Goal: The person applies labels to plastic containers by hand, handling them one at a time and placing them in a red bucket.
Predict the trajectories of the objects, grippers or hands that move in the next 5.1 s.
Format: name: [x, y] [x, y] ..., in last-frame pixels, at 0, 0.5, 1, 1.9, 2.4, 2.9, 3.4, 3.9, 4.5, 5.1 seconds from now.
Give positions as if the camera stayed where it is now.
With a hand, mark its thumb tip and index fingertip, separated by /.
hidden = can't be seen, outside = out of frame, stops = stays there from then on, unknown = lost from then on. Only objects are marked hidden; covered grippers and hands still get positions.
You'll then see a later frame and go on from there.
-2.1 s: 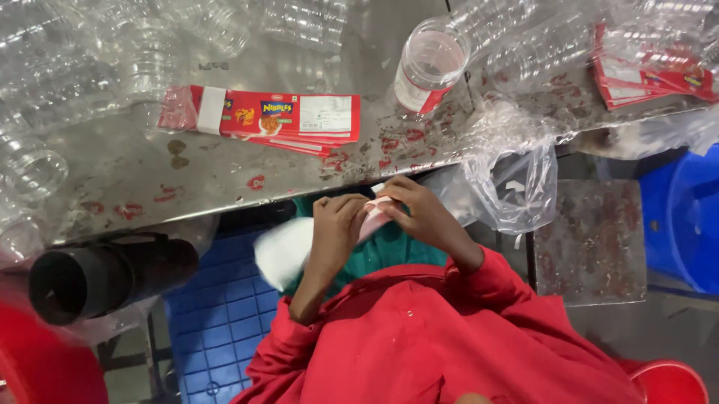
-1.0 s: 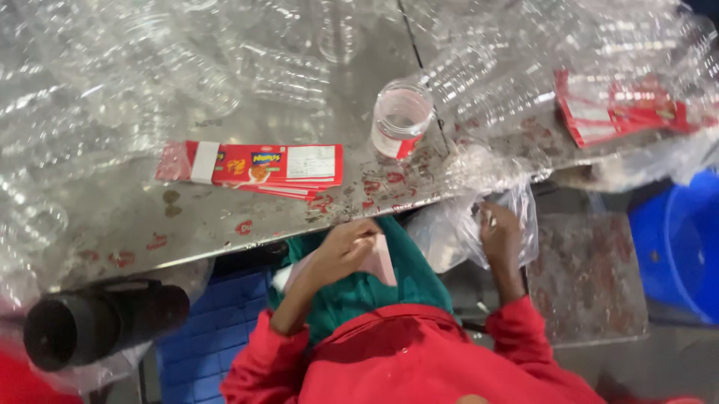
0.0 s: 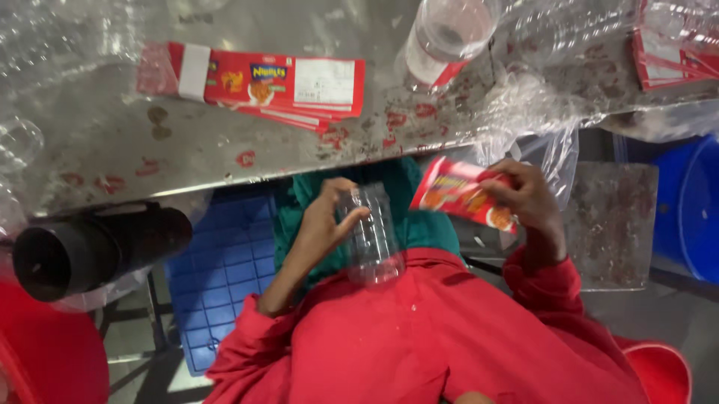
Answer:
clear plastic jar with red label: [447, 39] [447, 39] [447, 39] [432, 29] outside stops
clear plastic jar: [370, 233] [369, 240] [362, 193] [306, 7] outside outside stops
red Nibbles label: [466, 196] [392, 234] [357, 177] [351, 17] outside outside stops
red Nibbles label: hidden hidden hidden hidden hidden hidden hidden [274, 74] [500, 242] [374, 200]
left hand: [367, 212]/[353, 194] [359, 235]/[347, 233] [335, 181]/[334, 175] [332, 18]/[327, 5] outside [351, 113]/[375, 42] [343, 110]/[362, 57] [340, 103]/[347, 80] [419, 221]/[426, 219] [371, 189]/[372, 182]
right hand: [485, 185]/[484, 182] [414, 214]/[416, 208] [376, 205]/[421, 145] [421, 82]/[478, 28] [421, 68]/[449, 24] [430, 64]/[438, 41] [414, 102]/[413, 92] [390, 112]/[385, 102] [384, 105]/[378, 86] [382, 189]/[382, 179]

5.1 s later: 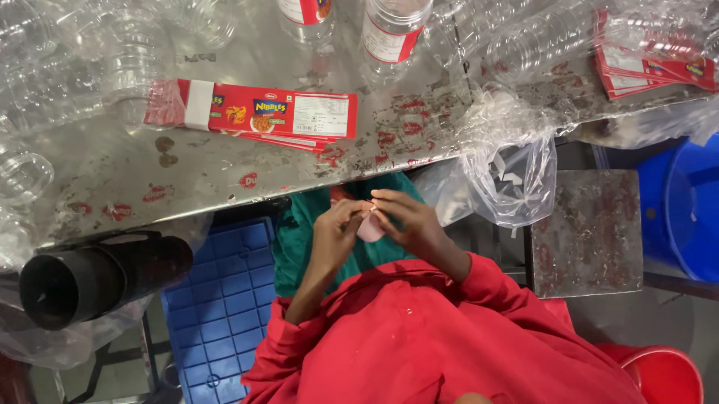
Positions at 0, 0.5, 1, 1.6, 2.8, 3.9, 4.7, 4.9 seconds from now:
clear plastic jar: hidden hidden hidden hidden hidden [321, 157] [369, 256] [371, 255]
red Nibbles label: [370, 223] [384, 204] [376, 191] [358, 207] [381, 216] [489, 180] [388, 257] [380, 260]
left hand: [366, 213]/[367, 207] [359, 204]/[359, 202] [380, 211]/[387, 198] [349, 205]/[338, 181] [361, 210]/[365, 201] [336, 181]/[270, 128] [356, 265]/[350, 258] [358, 265]/[337, 258]
right hand: [377, 213]/[376, 204] [444, 147]/[448, 146] [452, 144]/[455, 135] [383, 211]/[380, 201] [512, 165]/[517, 163] [506, 171]/[506, 170] [410, 239]/[411, 233] [401, 234]/[402, 228]

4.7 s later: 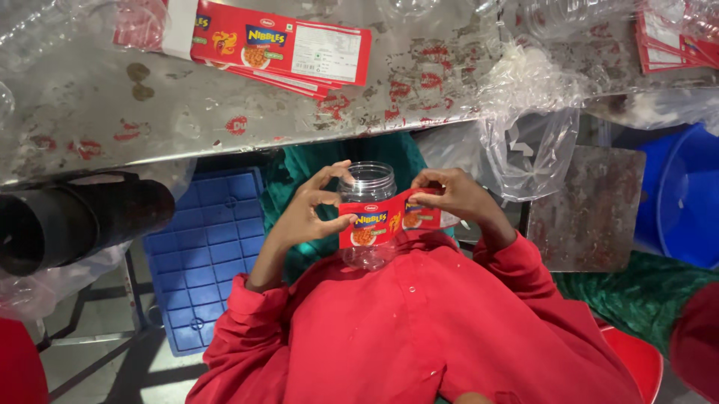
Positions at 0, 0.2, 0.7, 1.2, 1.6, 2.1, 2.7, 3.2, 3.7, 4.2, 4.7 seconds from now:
clear plastic jar with red label: outside outside outside outside outside outside [212, 138] hidden hidden hidden hidden
clear plastic jar: [367, 215] [370, 215] [372, 139] [376, 140] outside outside [159, 68] hidden hidden hidden hidden
red Nibbles label: outside outside outside outside outside outside [202, 263] hidden hidden hidden hidden
red Nibbles label: [388, 218] [379, 219] [361, 141] [371, 139] [276, 5] outside [149, 69] hidden hidden hidden hidden
red Nibbles label: hidden hidden hidden hidden hidden hidden hidden hidden hidden [231, 42] [241, 62]
left hand: [353, 224]/[347, 216] [355, 224]/[333, 216] [339, 159]/[336, 157] [350, 165]/[346, 163] outside outside [209, 104]/[228, 61] outside [14, 203]/outside [301, 91]/[311, 8] [328, 95]/[345, 51]
right hand: [412, 200]/[413, 194] [402, 194]/[403, 188] [385, 171]/[449, 117] [378, 163]/[385, 156] [428, 47]/outside outside [304, 127]/[276, 123] [353, 116]/[340, 102] [431, 121]/[435, 111] [419, 155]/[422, 141] [397, 159]/[397, 146]

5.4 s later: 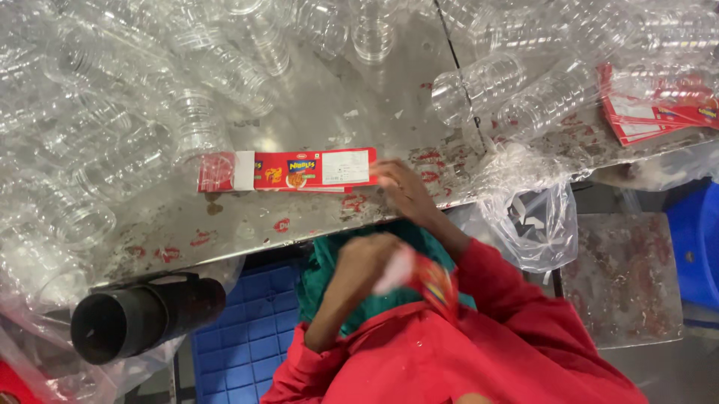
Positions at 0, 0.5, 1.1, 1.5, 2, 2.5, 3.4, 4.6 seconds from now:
clear plastic jar: [545, 101] [545, 101] [545, 101] [545, 101] [545, 101] [545, 101] [545, 101] [394, 280]
red Nibbles label: [418, 275] [383, 251] [367, 225] [303, 234] [370, 251] [391, 238] [527, 215] [409, 276]
left hand: [404, 260]/[406, 253] [376, 237]/[377, 229] [349, 229]/[348, 229] [285, 239]/[263, 234] [384, 241]/[379, 231] [387, 239]/[392, 231] [506, 127]/[509, 112] [377, 285]/[366, 283]
right hand: [377, 192]/[370, 182] [384, 238]/[383, 225] [438, 197]/[436, 188] [385, 247]/[379, 236] [400, 241]/[400, 227] [399, 235]/[400, 228] [528, 216]/[522, 212] [425, 260]/[427, 252]

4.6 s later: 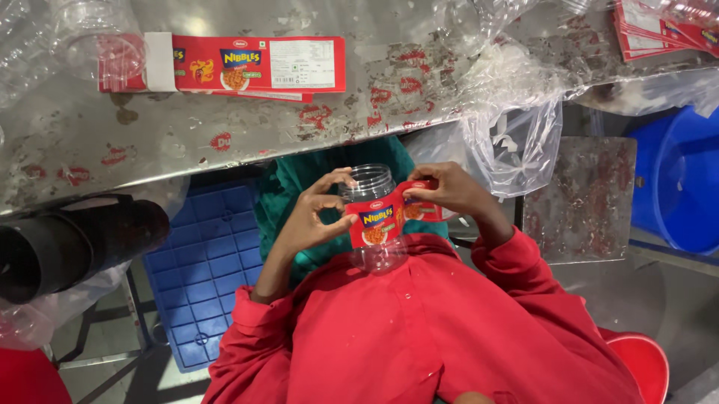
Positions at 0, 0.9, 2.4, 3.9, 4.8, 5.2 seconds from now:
clear plastic jar: [374, 219] [371, 147] outside stops
red Nibbles label: [391, 213] [374, 146] outside stops
red Nibbles label: hidden hidden [242, 69] [402, 205] [361, 174] [269, 172]
left hand: [355, 222]/[343, 220] [349, 172]/[352, 164] [328, 86]/[336, 68] [377, 179]/[376, 169] [343, 171]/[346, 157] [197, 153]/[209, 155]
right hand: [409, 195]/[411, 186] [382, 171]/[382, 160] [383, 144]/[379, 131] [350, 104]/[349, 80] [416, 119]/[409, 121] [357, 204]/[359, 189]

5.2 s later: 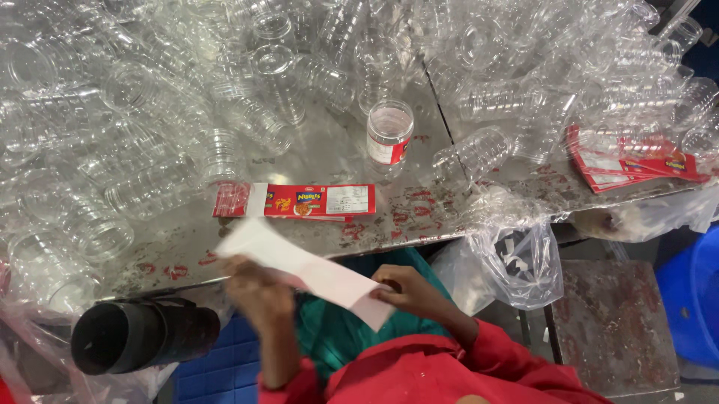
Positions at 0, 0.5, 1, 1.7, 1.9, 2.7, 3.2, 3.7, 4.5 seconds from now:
clear plastic jar: [472, 155] [472, 155] [472, 155] [472, 155] [472, 155] [472, 155] [423, 257] [378, 307] [382, 272]
red Nibbles label: [306, 270] [382, 280] [365, 286] [375, 278] [381, 278] [498, 245] [520, 259] [408, 319] [372, 279]
left hand: [256, 254]/[263, 257] [400, 269]/[397, 266] [399, 273]/[402, 269] [418, 268]/[422, 261] [416, 268]/[422, 259] [505, 178]/[512, 171] [423, 269]/[394, 213] [368, 318]/[361, 314] [350, 285]/[348, 280]
right hand: [375, 298]/[376, 287] [415, 267]/[413, 260] [403, 276]/[406, 267] [425, 270]/[430, 265] [442, 262]/[442, 263] [503, 256]/[497, 248] [538, 257]/[535, 257] [420, 306]/[418, 302] [386, 300]/[392, 255]

